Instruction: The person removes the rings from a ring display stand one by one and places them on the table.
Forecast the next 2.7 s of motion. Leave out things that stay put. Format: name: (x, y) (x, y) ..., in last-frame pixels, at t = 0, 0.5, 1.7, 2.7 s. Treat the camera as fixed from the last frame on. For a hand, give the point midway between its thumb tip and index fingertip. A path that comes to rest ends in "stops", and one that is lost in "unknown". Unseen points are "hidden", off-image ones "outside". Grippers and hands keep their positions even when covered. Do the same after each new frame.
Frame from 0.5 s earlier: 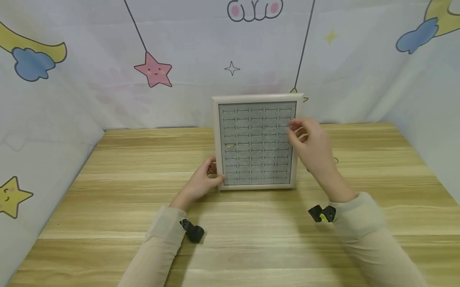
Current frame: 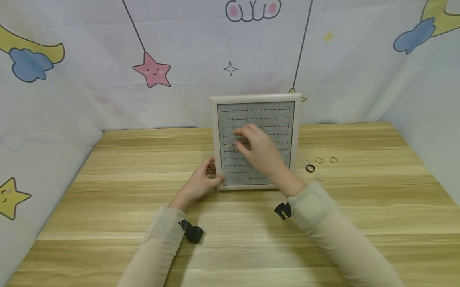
gold ring: (229, 146) hidden (248, 134) (337, 154)
right hand: (231, 138) (218, 145) (245, 135) (330, 149)

